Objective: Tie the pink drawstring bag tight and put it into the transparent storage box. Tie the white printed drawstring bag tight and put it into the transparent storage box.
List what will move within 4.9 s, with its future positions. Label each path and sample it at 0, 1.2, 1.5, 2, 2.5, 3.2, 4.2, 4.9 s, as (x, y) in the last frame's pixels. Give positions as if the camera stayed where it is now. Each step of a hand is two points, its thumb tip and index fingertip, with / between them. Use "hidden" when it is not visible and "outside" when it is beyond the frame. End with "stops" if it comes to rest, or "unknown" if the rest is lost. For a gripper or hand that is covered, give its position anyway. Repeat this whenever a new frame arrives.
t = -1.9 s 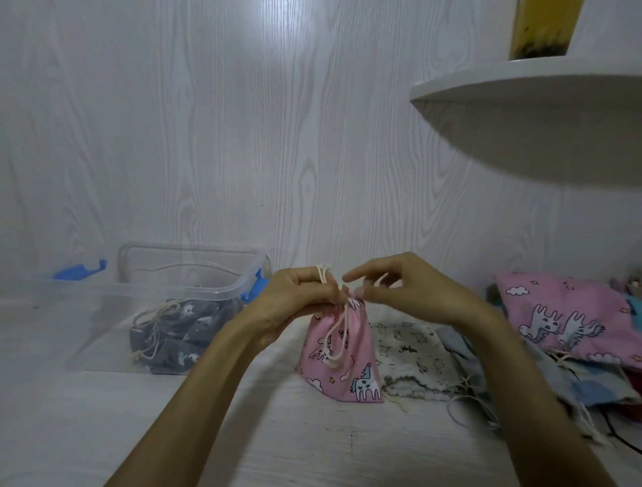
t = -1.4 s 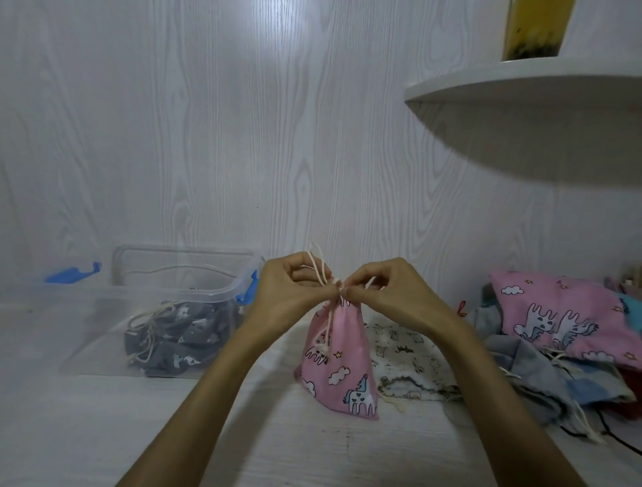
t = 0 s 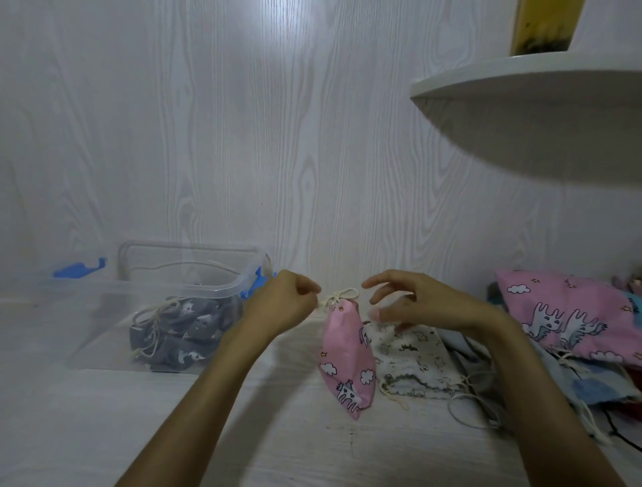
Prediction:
small pink unicorn drawstring bag: (347, 356) (196, 307) (201, 305) stops
white printed drawstring bag: (413, 362) (413, 362) (413, 362) (354, 346) (322, 375) (327, 383) (334, 388) (331, 311)
left hand: (319, 293)/(323, 293) (196, 268)/(195, 283) (326, 278)/(334, 279) (329, 377)/(334, 358) (307, 394)/(284, 395) (302, 387)/(296, 365) (281, 407)/(297, 406) (291, 264)/(305, 261)
right hand: (370, 314)/(357, 288) (259, 272)/(240, 274) (387, 316)/(371, 317) (357, 372)/(338, 364) (368, 389)/(363, 371) (362, 397)/(368, 364) (343, 387)/(344, 397) (330, 292)/(329, 303)

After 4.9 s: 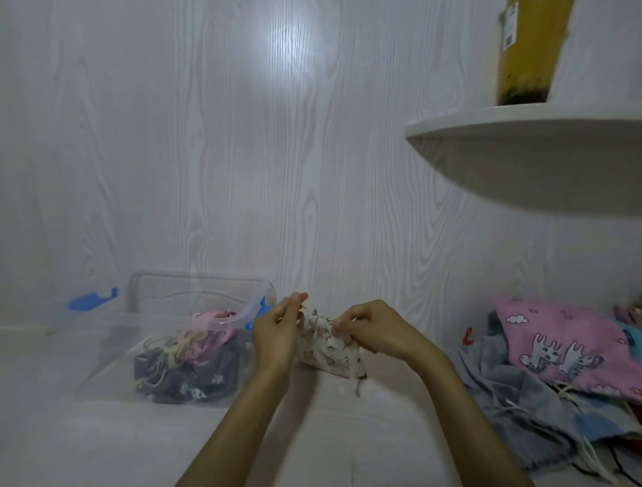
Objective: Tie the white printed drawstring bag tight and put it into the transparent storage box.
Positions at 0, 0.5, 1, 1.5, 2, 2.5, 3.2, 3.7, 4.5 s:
white printed drawstring bag: (329, 347) (328, 358) (344, 410) (338, 394) (337, 386) (338, 385) (356, 399) (366, 366) (354, 362)
left hand: (295, 295)/(308, 292) (319, 285)/(334, 287) (387, 377)/(395, 395) (352, 324)/(353, 347) (337, 312)/(354, 323) (355, 329)/(362, 320) (357, 310)/(354, 301) (348, 290)/(354, 289) (316, 293)/(327, 291)
right hand: (332, 322)/(330, 333) (349, 336)/(347, 355) (362, 300)/(370, 327) (362, 339)/(362, 344) (379, 288)/(368, 294) (367, 317)/(346, 307) (355, 319)/(349, 330) (358, 283)/(360, 307) (381, 316)/(409, 333)

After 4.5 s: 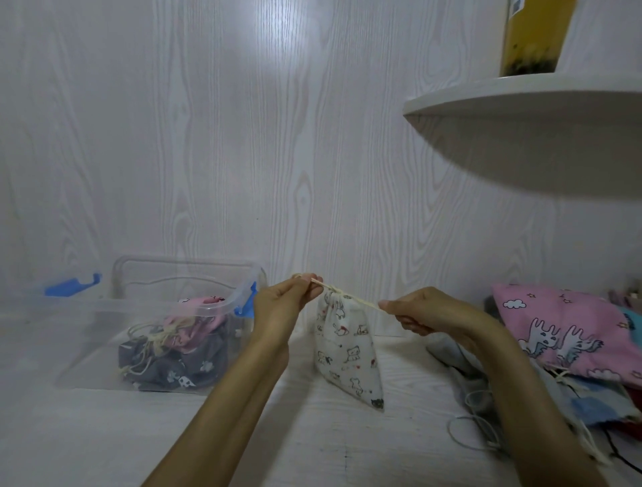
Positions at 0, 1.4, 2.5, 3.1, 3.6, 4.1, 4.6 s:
white printed drawstring bag: (347, 349) (346, 376) (351, 367) (331, 367) (346, 362) (352, 370) (270, 280)
left hand: (308, 278)/(319, 276) (355, 296)/(361, 319) (341, 310)/(335, 295) (340, 273)/(334, 265) (333, 283)/(334, 282) (348, 283)/(339, 295) (269, 242)/(277, 224)
right hand: (376, 302)/(405, 319) (360, 327)/(354, 324) (347, 302)/(336, 303) (342, 285)/(338, 290) (359, 281)/(356, 282) (364, 306)/(358, 314) (274, 299)/(284, 259)

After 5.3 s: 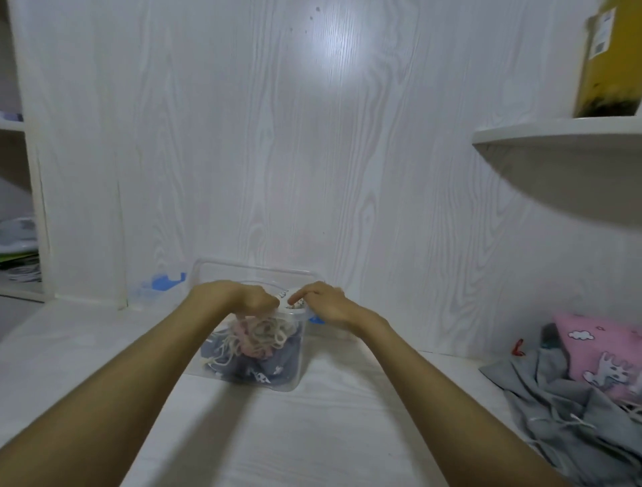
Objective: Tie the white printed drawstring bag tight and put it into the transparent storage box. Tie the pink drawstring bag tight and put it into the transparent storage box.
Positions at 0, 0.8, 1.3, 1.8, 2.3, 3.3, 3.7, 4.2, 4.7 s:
large pink unicorn drawstring bag: (604, 356) outside (606, 299) (411, 368) (429, 415) (443, 411) (418, 412) (403, 403) (401, 402)
left hand: (271, 304)/(259, 317) (578, 360)/(599, 365) (546, 266)/(549, 288) (398, 300)/(393, 313) (426, 367)/(419, 359) (405, 363)/(406, 381) (370, 412)/(371, 411) (257, 417)/(254, 429) (375, 446)/(374, 407)
right hand: (312, 296)/(288, 302) outside (628, 278)/(626, 281) (440, 315)/(446, 321) (477, 363)/(485, 371) (472, 437)/(458, 412) (483, 450)/(462, 425) (523, 445)/(513, 436) (415, 463)/(421, 456)

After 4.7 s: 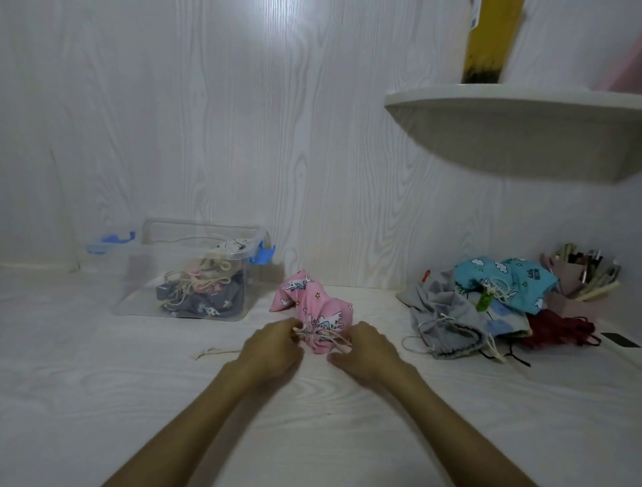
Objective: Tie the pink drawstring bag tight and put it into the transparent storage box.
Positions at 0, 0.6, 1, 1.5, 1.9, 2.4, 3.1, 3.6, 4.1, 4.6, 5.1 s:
large pink unicorn drawstring bag: (317, 310) (316, 316) (314, 313) (322, 290) (327, 276) (326, 296) (332, 295) (324, 288) (326, 290) (321, 285) (320, 279)
left hand: (301, 346)/(303, 322) (298, 338)/(278, 352) (299, 343)/(301, 375) (290, 258)/(301, 257) (301, 220)/(310, 213) (353, 272)/(357, 280) (357, 259)/(367, 279) (332, 244)/(345, 256) (343, 248)/(350, 259) (344, 254)/(349, 251) (322, 239)/(323, 230)
right hand: (328, 352)/(334, 349) (334, 349)/(336, 365) (329, 341)/(333, 360) (339, 276)/(339, 289) (350, 246)/(346, 257) (360, 242)/(372, 265) (354, 269)/(343, 254) (389, 263)/(378, 245) (354, 254)/(354, 251) (344, 252)/(336, 252) (344, 249)/(343, 251)

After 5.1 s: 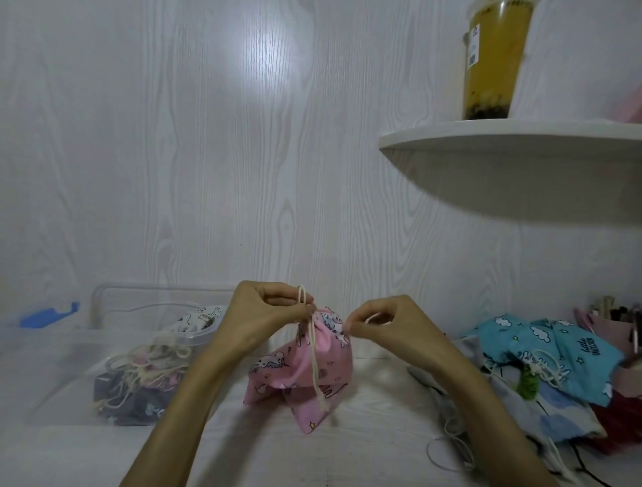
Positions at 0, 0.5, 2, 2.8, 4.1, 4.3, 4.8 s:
large pink unicorn drawstring bag: (310, 372) (319, 389) (324, 385) (321, 375) (320, 389) (319, 398) (334, 428)
left hand: (312, 312)/(313, 302) (321, 320)/(327, 307) (332, 298)/(338, 301) (313, 289)/(321, 294) (317, 293)/(327, 300) (342, 317)/(349, 327) (383, 369)/(365, 402)
right hand: (342, 325)/(340, 329) (331, 331)/(330, 338) (393, 287)/(381, 284) (371, 296)/(369, 310) (346, 338)/(353, 367) (355, 335)/(373, 367) (338, 303)/(320, 312)

